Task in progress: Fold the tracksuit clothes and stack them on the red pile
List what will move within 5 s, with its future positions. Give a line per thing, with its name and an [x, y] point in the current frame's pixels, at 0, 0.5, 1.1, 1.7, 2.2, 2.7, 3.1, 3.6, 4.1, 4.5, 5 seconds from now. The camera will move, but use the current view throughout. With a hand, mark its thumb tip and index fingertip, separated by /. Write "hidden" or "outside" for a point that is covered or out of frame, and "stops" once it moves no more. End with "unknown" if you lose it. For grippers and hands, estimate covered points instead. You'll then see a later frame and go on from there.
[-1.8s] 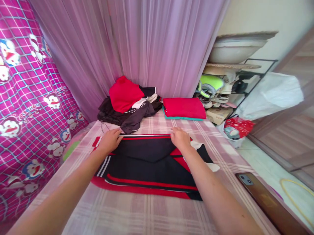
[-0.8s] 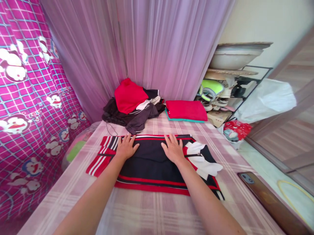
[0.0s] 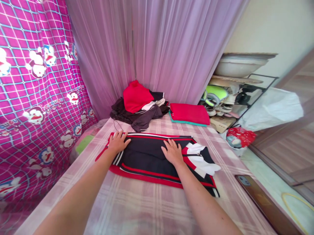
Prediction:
left hand: [130, 139]/[127, 132] [139, 141]/[137, 134] [147, 148]/[145, 141] [146, 148]/[144, 141] [146, 148]/[144, 141] [146, 149]/[145, 142] [154, 136]/[157, 136] [132, 131]/[132, 126] [143, 143]/[141, 136] stops

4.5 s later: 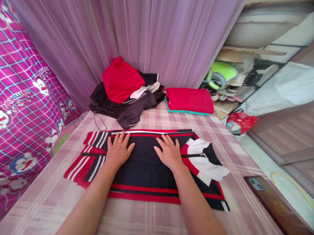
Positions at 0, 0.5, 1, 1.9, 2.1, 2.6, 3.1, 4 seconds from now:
right hand: [155, 146]/[155, 139] [151, 146]/[151, 138] [175, 140]/[177, 134] [170, 142]/[169, 136] [174, 141]/[174, 136] [161, 145]/[160, 139] [173, 139]/[172, 134] [164, 141]/[163, 135]

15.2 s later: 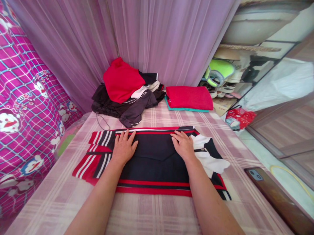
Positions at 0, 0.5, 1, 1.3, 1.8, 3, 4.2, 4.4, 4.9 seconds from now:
right hand: [173, 137]/[170, 135] [174, 138]/[170, 135] [160, 142]/[161, 134] [173, 137]/[176, 131] [172, 133]/[175, 127] [159, 144]/[160, 136] [172, 149]/[172, 142] [173, 149]/[172, 142] [136, 137]/[133, 136]

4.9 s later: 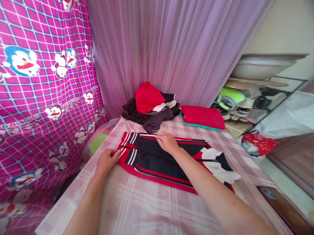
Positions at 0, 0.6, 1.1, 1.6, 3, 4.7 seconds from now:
navy, red and white tracksuit jacket: [169, 163] [163, 166] [165, 165] [183, 164] [182, 164] [172, 159]
left hand: [120, 150]/[118, 154] [118, 157]/[113, 159] [123, 154]/[118, 153] [165, 160]/[164, 154] unknown
right hand: [157, 139]/[154, 139] [133, 138]/[129, 134] [137, 135]/[135, 133] [167, 133]/[165, 133] [212, 148]/[218, 147] unknown

